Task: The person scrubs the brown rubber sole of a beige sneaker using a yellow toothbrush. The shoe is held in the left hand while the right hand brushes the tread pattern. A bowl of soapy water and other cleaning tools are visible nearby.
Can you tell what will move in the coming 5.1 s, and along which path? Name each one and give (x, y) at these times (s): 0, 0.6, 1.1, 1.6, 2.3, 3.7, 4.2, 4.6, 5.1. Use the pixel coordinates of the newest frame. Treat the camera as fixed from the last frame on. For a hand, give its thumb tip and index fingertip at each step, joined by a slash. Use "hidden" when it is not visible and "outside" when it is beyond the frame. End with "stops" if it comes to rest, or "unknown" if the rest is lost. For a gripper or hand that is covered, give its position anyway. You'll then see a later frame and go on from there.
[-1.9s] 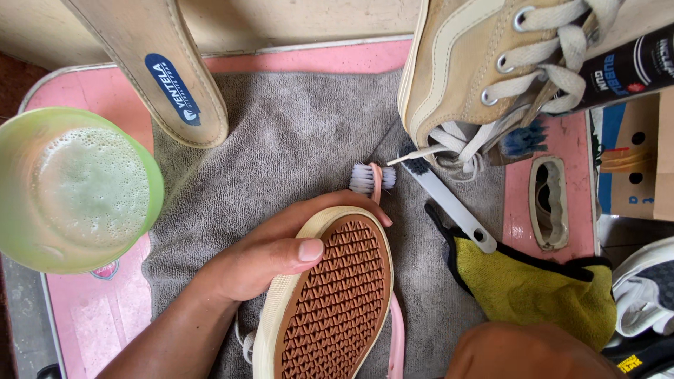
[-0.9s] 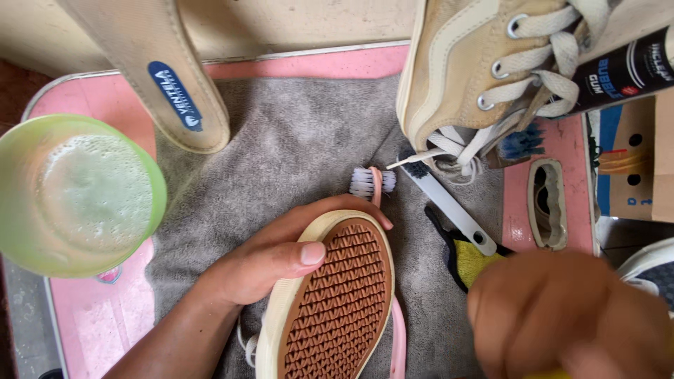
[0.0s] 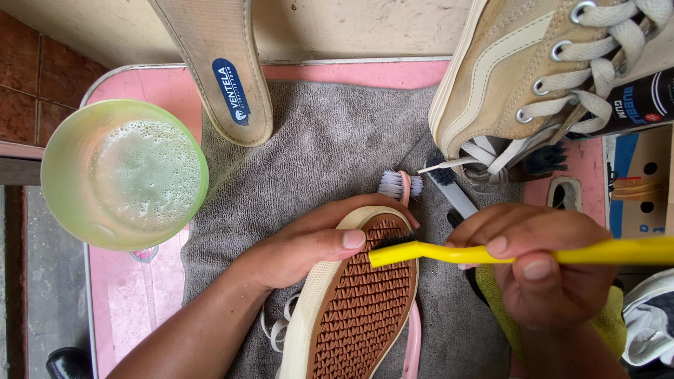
beige sneaker with brown rubber sole: (353, 311) (343, 313) (344, 315) (346, 322) (335, 321) stops
yellow toothbrush with black bristles: (529, 254) (560, 234) (565, 223) (567, 218) (505, 259) (509, 296) (492, 292) (469, 295) (452, 297)
left hand: (363, 240)/(409, 221) (346, 239)/(406, 225) (346, 242)/(407, 231) (345, 245)/(407, 233) (349, 226)/(404, 210) (347, 216)/(393, 205) (344, 216)/(392, 207) stops
right hand: (536, 265)/(502, 250) (568, 225)/(526, 238) (547, 223)/(518, 226) (561, 221)/(521, 220) (535, 272)/(488, 258) (518, 288)/(480, 300) (520, 289)/(470, 295) (477, 313)/(435, 293) (479, 319)/(426, 284)

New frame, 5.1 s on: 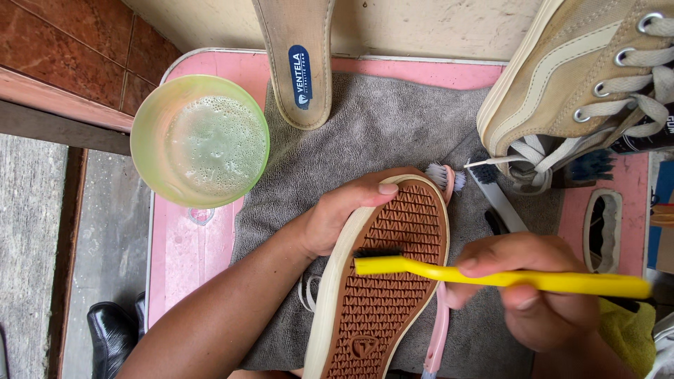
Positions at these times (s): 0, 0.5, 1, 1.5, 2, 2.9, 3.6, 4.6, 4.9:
beige sneaker with brown rubber sole: (376, 293) (378, 294) (378, 294) (380, 295) (379, 297) (374, 228) (414, 226) (392, 213) (393, 212)
yellow toothbrush with black bristles: (498, 278) (542, 302) (510, 322) (527, 300) (502, 298) (580, 227) (515, 230) (604, 214) (570, 233)
left hand: (395, 195)/(436, 195) (398, 198)/(438, 196) (396, 198)/(435, 194) (395, 201)/(438, 194) (396, 199)/(435, 196) (322, 50)/(346, 78) (376, 66)/(440, 115) (339, 117)/(406, 130) (342, 116)/(404, 126)
right hand: (527, 296)/(471, 267) (557, 309)/(504, 298) (528, 349)/(479, 309) (529, 323)/(485, 303) (498, 299)/(477, 285) (593, 257)/(564, 218) (428, 293)/(490, 252) (627, 224)/(582, 199) (607, 230)/(569, 222)

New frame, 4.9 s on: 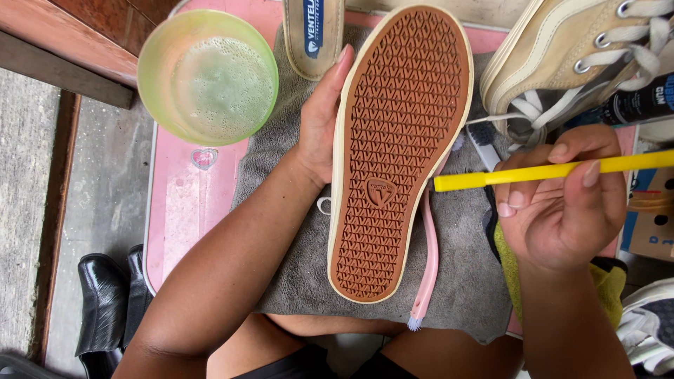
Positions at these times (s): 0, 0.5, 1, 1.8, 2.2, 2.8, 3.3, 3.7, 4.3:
yellow toothbrush with black bristles: (558, 171) (525, 231) (485, 266) (497, 279) (479, 266) (511, 258) (508, 260) (500, 264) (485, 301)
right hand: (592, 164)/(558, 162) (514, 253)/(488, 236) (451, 292)/(435, 277) (462, 304)/(441, 288) (446, 287)/(430, 282) (481, 281)/(456, 280) (471, 283)/(453, 283) (457, 281)/(442, 279) (437, 299)/(438, 305)

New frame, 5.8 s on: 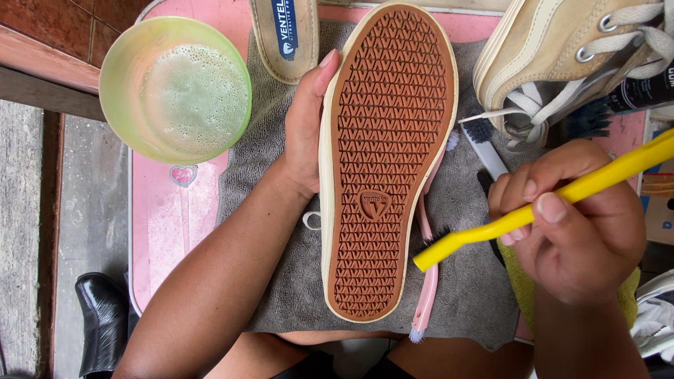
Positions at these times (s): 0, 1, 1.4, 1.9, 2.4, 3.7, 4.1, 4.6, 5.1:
yellow toothbrush with black bristles: (544, 206) (480, 247) (497, 241) (505, 183) (467, 267) (522, 246) (512, 253) (499, 247) (521, 265)
left hand: (334, 59)/(382, 73) (335, 61)/(383, 75) (336, 63)/(385, 77) (334, 61)/(388, 74) (336, 62)/(391, 74) (334, 62)/(395, 73) (338, 62)/(395, 74) (335, 60)/(384, 80) (334, 60)/(391, 70)
right hand: (541, 200)/(528, 198) (463, 250)/(452, 258) (481, 240)/(464, 251) (474, 199)/(466, 212) (450, 270)/(444, 285) (470, 258)/(466, 263) (461, 268)/(458, 271) (446, 262)/(444, 272) (482, 284)/(463, 285)

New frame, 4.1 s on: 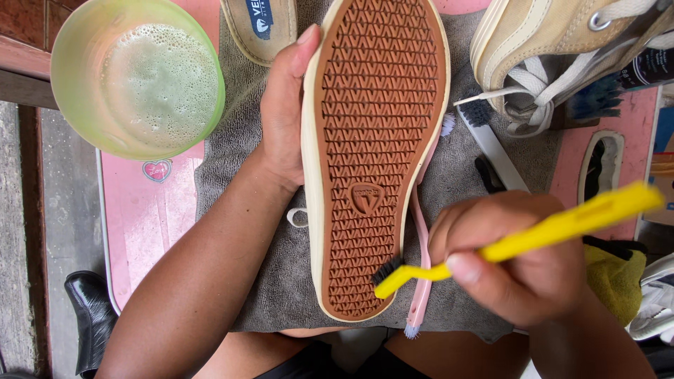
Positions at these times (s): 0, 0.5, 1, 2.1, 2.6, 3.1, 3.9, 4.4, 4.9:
yellow toothbrush with black bristles: (511, 246) (496, 239) (520, 260) (532, 247) (513, 258) (531, 249) (507, 203) (486, 213) (463, 228)
right hand: (454, 264)/(451, 266) (438, 257)/(438, 266) (477, 283)/(456, 282) (497, 268)/(475, 257) (470, 280)/(451, 270) (481, 275)/(460, 262) (470, 237)/(446, 230) (466, 250)/(443, 236) (451, 243)/(430, 240)

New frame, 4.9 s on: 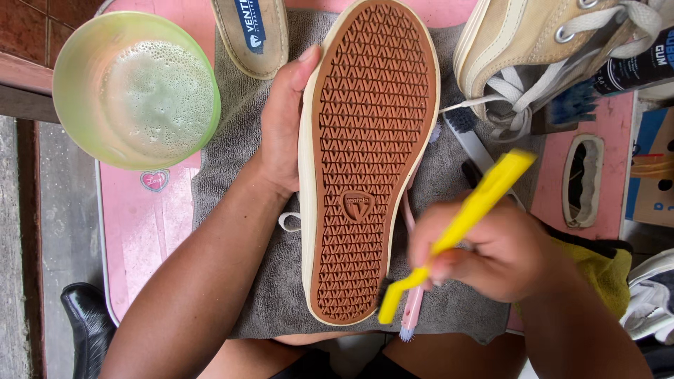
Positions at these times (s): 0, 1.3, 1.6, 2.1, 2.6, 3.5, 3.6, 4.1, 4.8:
yellow toothbrush with black bristles: (453, 235) (521, 218) (542, 192) (516, 211) (531, 195) (535, 172) (483, 210) (447, 258) (451, 182)
left hand: (313, 54)/(374, 70) (318, 58)/(371, 76) (310, 57)/(367, 65) (308, 55)/(367, 68) (311, 55)/(368, 67) (306, 56)/(363, 63) (305, 59)/(353, 66) (304, 55)/(362, 61) (315, 49)/(377, 70)
right hand: (442, 249)/(422, 246) (505, 230)/(474, 219) (599, 176)/(555, 170) (527, 216)/(495, 204) (529, 193)/(497, 206) (522, 156)/(494, 126) (468, 186)/(485, 102) (466, 226)/(437, 206) (435, 213)/(471, 126)

